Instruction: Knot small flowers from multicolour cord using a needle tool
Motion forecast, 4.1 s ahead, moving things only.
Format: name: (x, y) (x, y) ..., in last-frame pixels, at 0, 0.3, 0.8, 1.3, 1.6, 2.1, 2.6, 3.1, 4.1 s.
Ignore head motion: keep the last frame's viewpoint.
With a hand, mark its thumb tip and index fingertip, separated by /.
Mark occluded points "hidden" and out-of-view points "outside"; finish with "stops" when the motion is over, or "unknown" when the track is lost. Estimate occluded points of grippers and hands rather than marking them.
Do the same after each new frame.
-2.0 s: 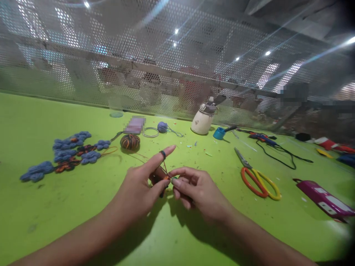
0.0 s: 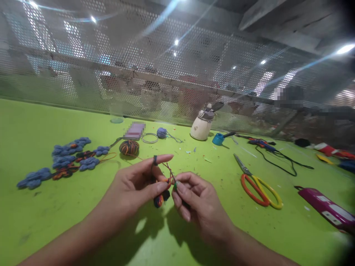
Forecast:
multicolour crocheted flower: (161, 197) (149, 190) (156, 196) (154, 195) (150, 192) (153, 195) (159, 197) (158, 193) (148, 198)
green-handled crochet hook: (175, 184) (180, 179) (173, 183) (176, 180) (179, 180) (176, 179) (173, 184) (175, 182) (177, 181)
left hand: (169, 185)/(172, 157) (159, 174)/(160, 155) (169, 184)/(177, 166) (161, 180)/(161, 159) (155, 178)/(155, 166) (166, 184)/(169, 164) (171, 189)/(158, 145) (165, 187)/(163, 147) (165, 187)/(146, 142)
right hand: (175, 184)/(172, 186) (186, 188)/(177, 186) (173, 184)/(173, 187) (179, 184)/(176, 185) (183, 185)/(177, 185) (178, 183)/(176, 184) (172, 185)/(166, 179) (174, 182)/(168, 176) (179, 186)/(172, 183)

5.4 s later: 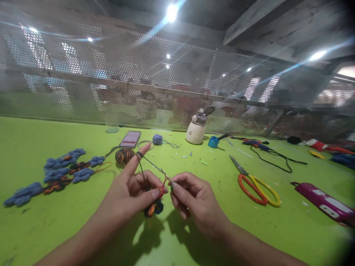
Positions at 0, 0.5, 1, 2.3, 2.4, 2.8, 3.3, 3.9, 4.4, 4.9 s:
multicolour crocheted flower: (154, 206) (138, 193) (155, 207) (160, 201) (161, 206) (153, 208) (158, 204) (163, 203) (161, 200) (161, 201)
left hand: (166, 188)/(145, 147) (151, 178)/(146, 148) (166, 197)/(154, 155) (167, 193)/(151, 150) (169, 196)/(148, 152) (163, 198)/(153, 155) (165, 192)/(151, 152) (169, 198)/(158, 155) (166, 201)/(160, 160) (165, 198)/(159, 163)
right hand: (172, 184)/(170, 188) (174, 191)/(170, 191) (169, 186)/(169, 189) (172, 181)/(165, 178) (174, 182)/(167, 176) (172, 185)/(163, 177) (174, 183)/(165, 175) (167, 186)/(170, 193) (165, 187)/(171, 195) (168, 193)/(170, 198)

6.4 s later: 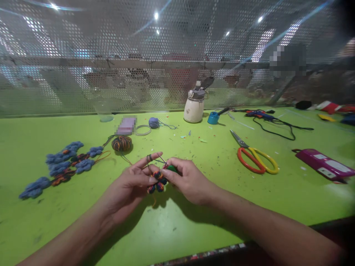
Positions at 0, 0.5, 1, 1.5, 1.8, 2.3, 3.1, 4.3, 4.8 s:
multicolour crocheted flower: (157, 183) (159, 180) (159, 182) (160, 183) (159, 187) (158, 174) (167, 181) (289, 126) hidden
green-handled crochet hook: (170, 167) (169, 166) (170, 165) (171, 164) (171, 166) (172, 160) (164, 165) (324, 86) hidden
left hand: (159, 181)/(160, 153) (161, 179)/(160, 153) (163, 183)/(163, 156) (162, 179)/(163, 153) (163, 180)/(165, 160) (158, 171)/(159, 150) (166, 180)/(162, 151) unknown
right hand: (160, 170)/(164, 178) (159, 171)/(164, 175) (159, 166)/(166, 174) (160, 167)/(166, 174) (160, 168)/(167, 176) (164, 162)/(170, 170) (160, 167)/(165, 175) (285, 101)/(294, 114) unknown

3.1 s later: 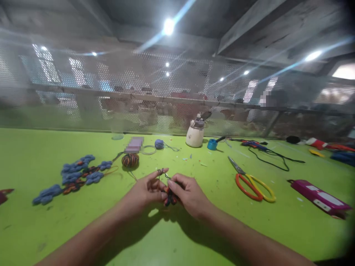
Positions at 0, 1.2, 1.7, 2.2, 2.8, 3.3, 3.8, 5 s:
multicolour crocheted flower: (170, 197) (257, 151) hidden hidden (193, 172) (197, 167) (184, 171) (176, 194)
green-handled crochet hook: (170, 180) (269, 129) hidden hidden (197, 157) (195, 156) (183, 154) (172, 177)
ball of multicolour cord: (130, 160) (130, 160) (136, 163) (119, 181) (87, 215) (91, 230) (99, 225) (99, 225)
right hand: (166, 180)/(169, 190) (252, 136)/(258, 144) unknown

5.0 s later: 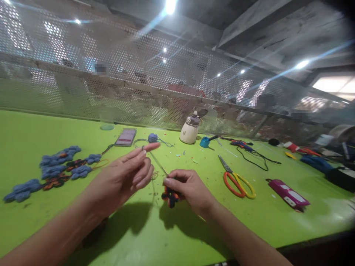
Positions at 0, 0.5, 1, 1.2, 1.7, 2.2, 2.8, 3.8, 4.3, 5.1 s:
multicolour crocheted flower: (171, 195) (180, 189) (178, 184) (171, 190) (164, 186) (159, 190) (157, 193) (154, 199) (155, 198) (155, 179)
green-handled crochet hook: (168, 177) (181, 167) (183, 162) (178, 167) (171, 172) (172, 181) (170, 186) (162, 197) (161, 197) (164, 180)
left hand: (148, 156)/(157, 156) (142, 157)/(140, 180) (159, 180)/(148, 202) (150, 162)/(158, 164) (166, 186)/(160, 156) (163, 188)/(164, 154) (162, 195)/(164, 162) (160, 193)/(165, 176) (164, 193)/(165, 179) (159, 180)/(163, 162)
right hand: (164, 180)/(166, 185) (175, 173)/(177, 177) (177, 168)/(176, 172) (172, 174)/(170, 176) (170, 177)/(164, 176) (179, 183)/(166, 180) (178, 189)/(162, 185) (177, 199)/(160, 199) (183, 204)/(161, 200) (162, 181)/(156, 179)

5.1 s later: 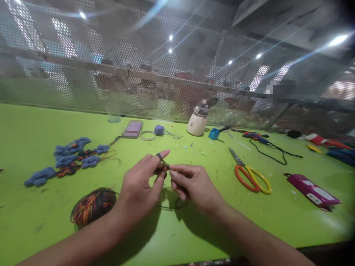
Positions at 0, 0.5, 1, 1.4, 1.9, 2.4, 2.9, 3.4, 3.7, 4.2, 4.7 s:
multicolour crocheted flower: (161, 170) (166, 172) (160, 172) (163, 178) (157, 169) (160, 179) (162, 183) (161, 184) (162, 183) (164, 180) (164, 179)
green-handled crochet hook: (171, 171) (175, 170) (169, 173) (180, 179) (177, 177) (180, 182) (182, 188) (183, 186) (185, 186) (188, 186) (182, 186)
left hand: (165, 170)/(170, 152) (167, 168)/(162, 145) (164, 168)/(165, 154) (167, 173)/(170, 164) (170, 176)/(170, 158) (175, 191)/(176, 162) (175, 198)/(181, 168) (173, 201)/(181, 171) (172, 202)/(181, 170) (174, 194)/(181, 168) (169, 187)/(174, 171)
right hand: (169, 172)/(162, 170) (179, 174)/(167, 165) (193, 185)/(168, 171) (183, 182)/(165, 176) (175, 180)/(162, 174) (182, 185)/(180, 187) (183, 192)/(182, 193) (185, 190)/(183, 191) (188, 188)/(185, 190) (192, 187)/(188, 191) (184, 190)/(183, 190)

